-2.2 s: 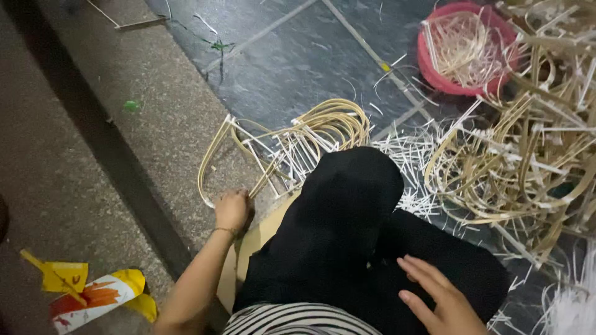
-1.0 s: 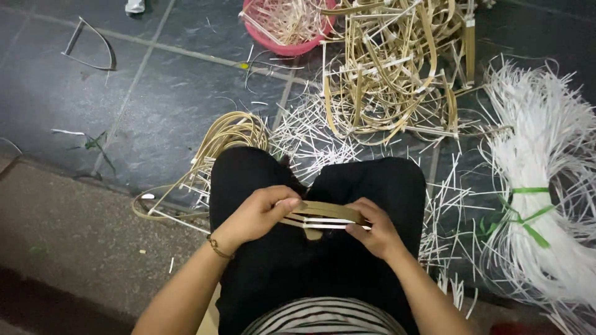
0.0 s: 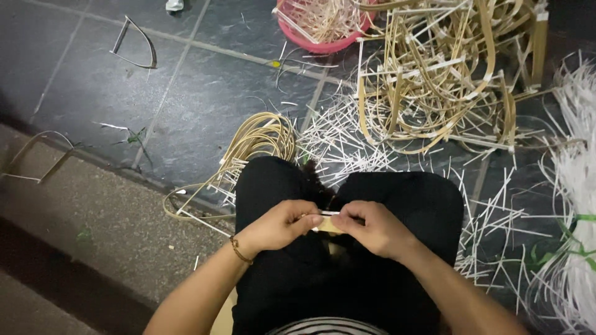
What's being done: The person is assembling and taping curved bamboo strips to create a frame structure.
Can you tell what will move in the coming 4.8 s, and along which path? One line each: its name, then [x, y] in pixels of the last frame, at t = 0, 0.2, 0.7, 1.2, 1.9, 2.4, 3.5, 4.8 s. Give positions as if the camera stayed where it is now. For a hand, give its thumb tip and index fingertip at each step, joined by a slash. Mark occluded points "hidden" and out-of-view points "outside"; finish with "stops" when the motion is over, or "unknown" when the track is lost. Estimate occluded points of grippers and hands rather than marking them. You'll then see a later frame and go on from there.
pair of U-shaped bamboo frames with white crossbars: [326, 223] [328, 225] [327, 208] [330, 213] [330, 209] [332, 213] [337, 210] [324, 204]
left hand: [318, 219]/[315, 228] [320, 223]/[314, 231] [315, 201]/[310, 211] [311, 204]/[307, 216] [312, 202]/[315, 207] [314, 204]/[311, 213] [316, 199]/[310, 211] [285, 186]/[277, 198]
right hand: [335, 219]/[342, 228] [333, 223]/[343, 234] [335, 222]/[331, 198] [348, 220]/[343, 210] [336, 219]/[335, 203] [336, 223]/[336, 212] [344, 223]/[350, 207] [500, 306]/[500, 305]

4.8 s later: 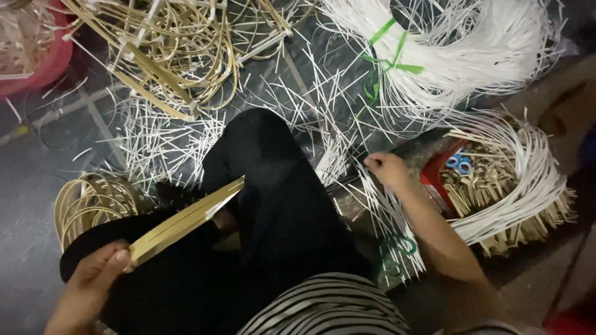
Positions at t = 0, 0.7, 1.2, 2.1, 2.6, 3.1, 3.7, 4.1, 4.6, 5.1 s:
pair of U-shaped bamboo frames with white crossbars: [184, 221] [181, 226] [172, 236] [158, 237] [161, 240] [181, 233] [194, 225] [180, 231] [161, 246] [158, 254]
thin white binding strip: [368, 177] [196, 169] [163, 191] [196, 279] [140, 228] [121, 202] [173, 278] [134, 185] [162, 229] [145, 222]
left hand: [123, 249]/[131, 264] [156, 234]/[166, 240] [155, 238]/[161, 248] [146, 239]/[153, 231] [161, 251]/[154, 235] [169, 252]/[161, 238] [163, 242]/[174, 244] [164, 249]/[162, 244] [154, 263]/[144, 248] [167, 263]/[161, 249]
right hand: [367, 161]/[368, 159] [210, 196]/[200, 186] [157, 216]/[152, 212] [163, 254]/[149, 258] [133, 231]/[146, 222] [177, 220]/[188, 216] [177, 283]/[166, 288] [139, 209]/[154, 215] [167, 213]/[174, 211] [146, 251]/[152, 245]

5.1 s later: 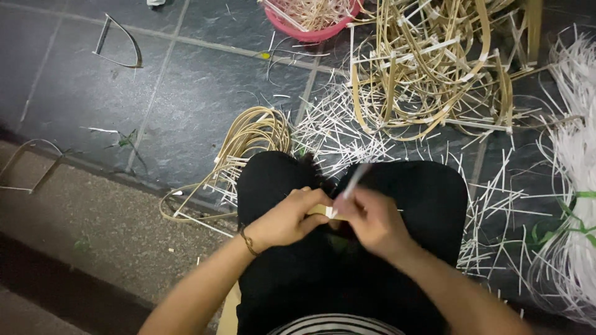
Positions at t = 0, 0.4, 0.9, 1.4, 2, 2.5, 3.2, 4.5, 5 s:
pair of U-shaped bamboo frames with white crossbars: [326, 212] [342, 212] [343, 213] [329, 207] [347, 208] [344, 204] [328, 172] [334, 176] [299, 170]
thin white binding strip: [349, 188] [341, 175] [347, 195] [350, 188] [337, 181] hidden hidden hidden [328, 183]
left hand: [326, 224]/[331, 211] [328, 224]/[329, 198] [331, 218]/[334, 208] [331, 218]/[333, 206] [336, 217]/[332, 200] [309, 196]/[328, 180] [307, 176]/[321, 185] [312, 183]/[324, 191] [311, 180]/[327, 191]
right hand: [335, 207]/[336, 205] [334, 186]/[339, 195] [351, 187]/[355, 192] [341, 207]/[340, 209] [333, 178]/[338, 188] [363, 168]/[358, 172] [343, 198]/[337, 198] [325, 189]/[331, 171] [338, 179]/[339, 176]

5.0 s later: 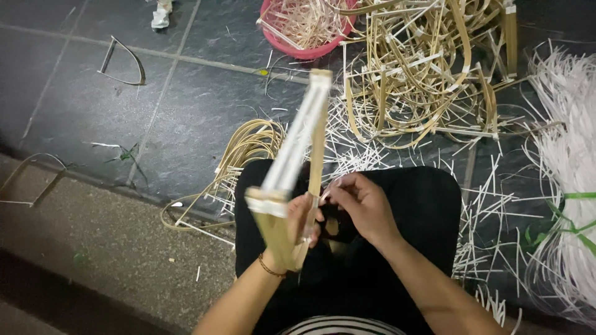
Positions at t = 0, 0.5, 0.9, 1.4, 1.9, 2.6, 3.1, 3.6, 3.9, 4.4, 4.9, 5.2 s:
pair of U-shaped bamboo frames with white crossbars: [293, 186] [301, 185] [302, 188] [316, 197] [319, 196] [337, 211] [297, 179] [318, 182] [314, 162] [343, 220] [333, 212] [345, 213]
thin white binding strip: [322, 198] [321, 195] [325, 193] [336, 201] [337, 212] [314, 234] [337, 227] [330, 241] [301, 209] [327, 216] [308, 204] [309, 204]
thin white binding strip: hidden hidden hidden hidden hidden hidden hidden hidden [477, 286] [424, 169] [374, 168] [393, 171]
left hand: [306, 195]/[321, 206] [312, 193]/[323, 204] [312, 192]/[325, 203] [311, 205]/[329, 206] [308, 207]/[322, 217] [311, 199]/[329, 225] [313, 195]/[326, 202] [314, 215]/[323, 193] [285, 200]/[294, 217] [311, 212]/[321, 199] [319, 229]/[320, 182] [338, 218]/[339, 204]
right hand: [331, 194]/[332, 191] [330, 190]/[333, 189] [330, 194]/[329, 194] [330, 202]/[321, 202] [342, 214]/[343, 212] [320, 240]/[315, 219] [366, 257]/[361, 260] [502, 310]/[504, 305] [490, 284]/[493, 287] [422, 182]/[426, 167] [357, 174]/[357, 171] [363, 173]/[361, 170]

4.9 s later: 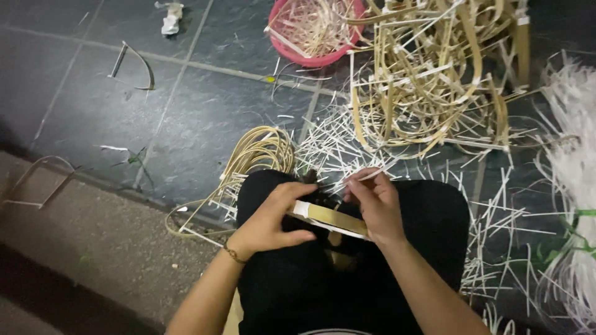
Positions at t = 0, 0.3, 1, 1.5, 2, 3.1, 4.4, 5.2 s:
pair of U-shaped bamboo frames with white crossbars: [326, 219] [339, 220] [336, 217] [328, 222] [346, 226] [348, 228] [347, 227] [331, 212]
thin white binding strip: [301, 209] [303, 209] [306, 210] [316, 223] [327, 237] [326, 241] hidden hidden
thin white binding strip: [371, 175] [388, 178] [382, 284] [377, 276] [335, 195] [326, 158] [338, 249] [333, 219]
left hand: [312, 236]/[313, 188] [331, 225]/[333, 210] [325, 225]/[329, 210] [326, 225]/[333, 209] [328, 231]/[337, 214] [330, 234]/[338, 220] [329, 232]/[334, 222] [304, 195]/[308, 187]
right hand: [353, 180]/[354, 178] [359, 179]/[357, 176] [334, 232]/[333, 230] [336, 237]/[337, 230] [333, 210]/[341, 216] [335, 203]/[340, 213] [341, 248]/[333, 242] [397, 172]/[392, 171]

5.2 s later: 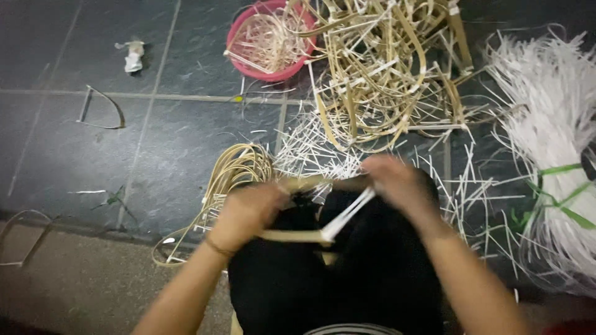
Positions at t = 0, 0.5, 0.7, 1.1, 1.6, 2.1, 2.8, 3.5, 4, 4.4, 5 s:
pair of U-shaped bamboo frames with white crossbars: [312, 209] [320, 189] [316, 195] [327, 197] [310, 194] [305, 188] [329, 190] [276, 165] [259, 181] [241, 190] [228, 209]
thin white binding strip: hidden [286, 231] [290, 230] [294, 234] hidden hidden [299, 227] [296, 228] [319, 232] [320, 249] [334, 241]
thin white binding strip: [315, 216] [311, 201] [311, 202] [309, 205] [311, 201] [313, 198] [319, 214] [324, 230] [345, 220] [345, 237] [362, 238]
left hand: [283, 197]/[286, 189] [291, 197]/[303, 211] [295, 201]/[312, 208] [297, 203]/[310, 213] [306, 209]/[315, 202] [300, 209]/[310, 209] [309, 205]/[320, 206] [304, 193]/[318, 194] [309, 188]/[311, 190] [310, 198]/[312, 196] [314, 196]/[318, 193]
right hand: [369, 162]/[365, 162] [353, 210]/[338, 213] [331, 209]/[324, 199] [314, 201]/[318, 192] [318, 198]/[319, 187] [313, 207]/[316, 200] [321, 232]/[314, 224] [348, 246]/[342, 255] outside/[459, 333] outside [387, 298]/[399, 255]

